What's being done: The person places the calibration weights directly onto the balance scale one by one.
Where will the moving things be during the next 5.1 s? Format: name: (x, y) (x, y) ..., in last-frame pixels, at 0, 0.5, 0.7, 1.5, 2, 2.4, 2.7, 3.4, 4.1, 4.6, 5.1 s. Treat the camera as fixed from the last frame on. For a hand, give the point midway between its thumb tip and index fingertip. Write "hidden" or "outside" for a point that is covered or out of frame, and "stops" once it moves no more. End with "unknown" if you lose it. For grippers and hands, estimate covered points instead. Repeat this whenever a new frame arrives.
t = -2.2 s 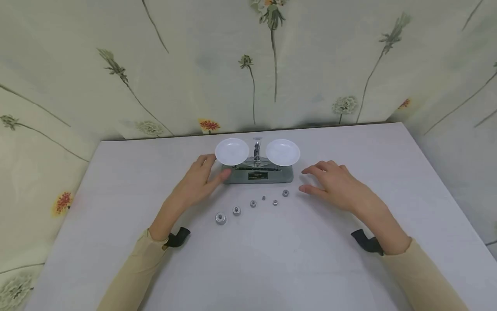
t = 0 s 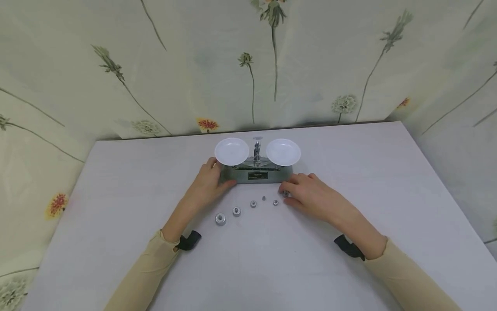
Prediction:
medium silver calibration weight: (286, 194) (286, 193) (286, 190) (293, 176) (293, 169) (293, 164) (290, 161) (287, 158) stops
right hand: (292, 196) (293, 194) (294, 192) (299, 180) (299, 172) (300, 166) (298, 164) (295, 162) stops

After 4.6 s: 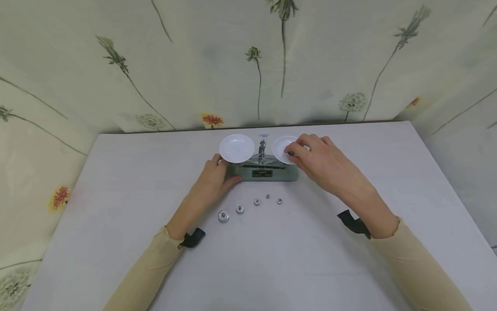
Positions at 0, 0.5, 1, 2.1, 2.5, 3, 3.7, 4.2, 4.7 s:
right hand: (299, 157) (299, 157) (299, 158) (298, 162) (300, 164) (300, 168) (296, 176) (294, 181) (291, 186)

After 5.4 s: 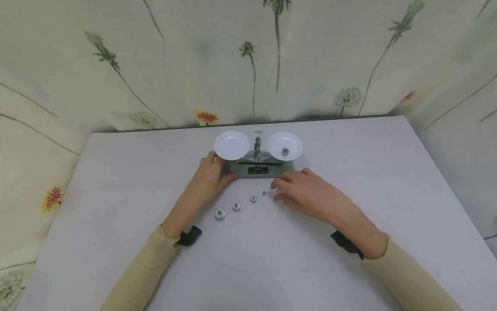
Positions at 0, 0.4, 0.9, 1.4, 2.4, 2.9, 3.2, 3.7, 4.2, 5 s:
small silver calibration weight: (275, 198) (275, 198) (275, 197) (275, 197) (274, 199) (274, 199) (275, 199) (277, 197) (287, 184) (292, 174)
right hand: (286, 194) (285, 196) (283, 197) (282, 198) (283, 199) (284, 198) (285, 198) (287, 197) (294, 187) (300, 178)

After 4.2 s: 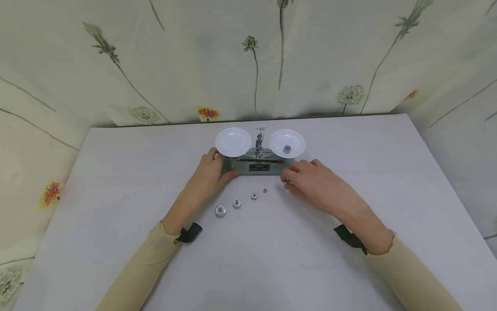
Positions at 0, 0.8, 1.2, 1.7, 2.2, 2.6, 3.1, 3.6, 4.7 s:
small silver calibration weight: (288, 181) (294, 172) (296, 168) (298, 163) (298, 159) (297, 151) (297, 148) stops
right hand: (295, 185) (302, 176) (303, 173) (306, 167) (307, 162) (305, 156) (305, 152) stops

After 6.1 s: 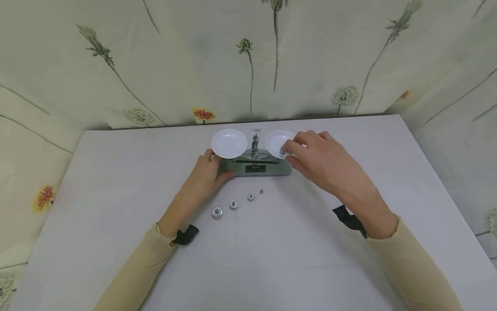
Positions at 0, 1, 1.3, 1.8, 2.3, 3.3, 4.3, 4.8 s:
tiny silver calibration weight: (261, 191) (261, 191) (261, 191) (262, 194) (261, 193) (261, 193) (279, 182) (300, 172)
right hand: (297, 158) (276, 187) (274, 191) (271, 193) (270, 193) (271, 192) (288, 182) (308, 176)

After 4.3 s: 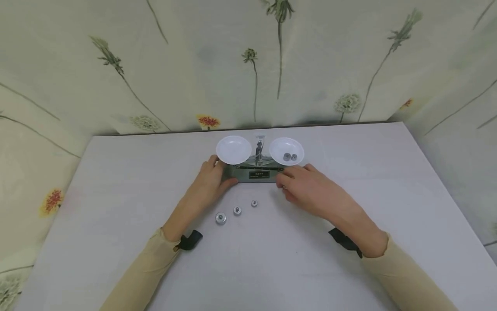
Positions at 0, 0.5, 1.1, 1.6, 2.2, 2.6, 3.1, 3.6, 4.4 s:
tiny silver calibration weight: (283, 188) (303, 179) (304, 159) (303, 153) (302, 153) (301, 152) stops
right hand: (292, 188) (312, 183) (314, 162) (313, 156) stops

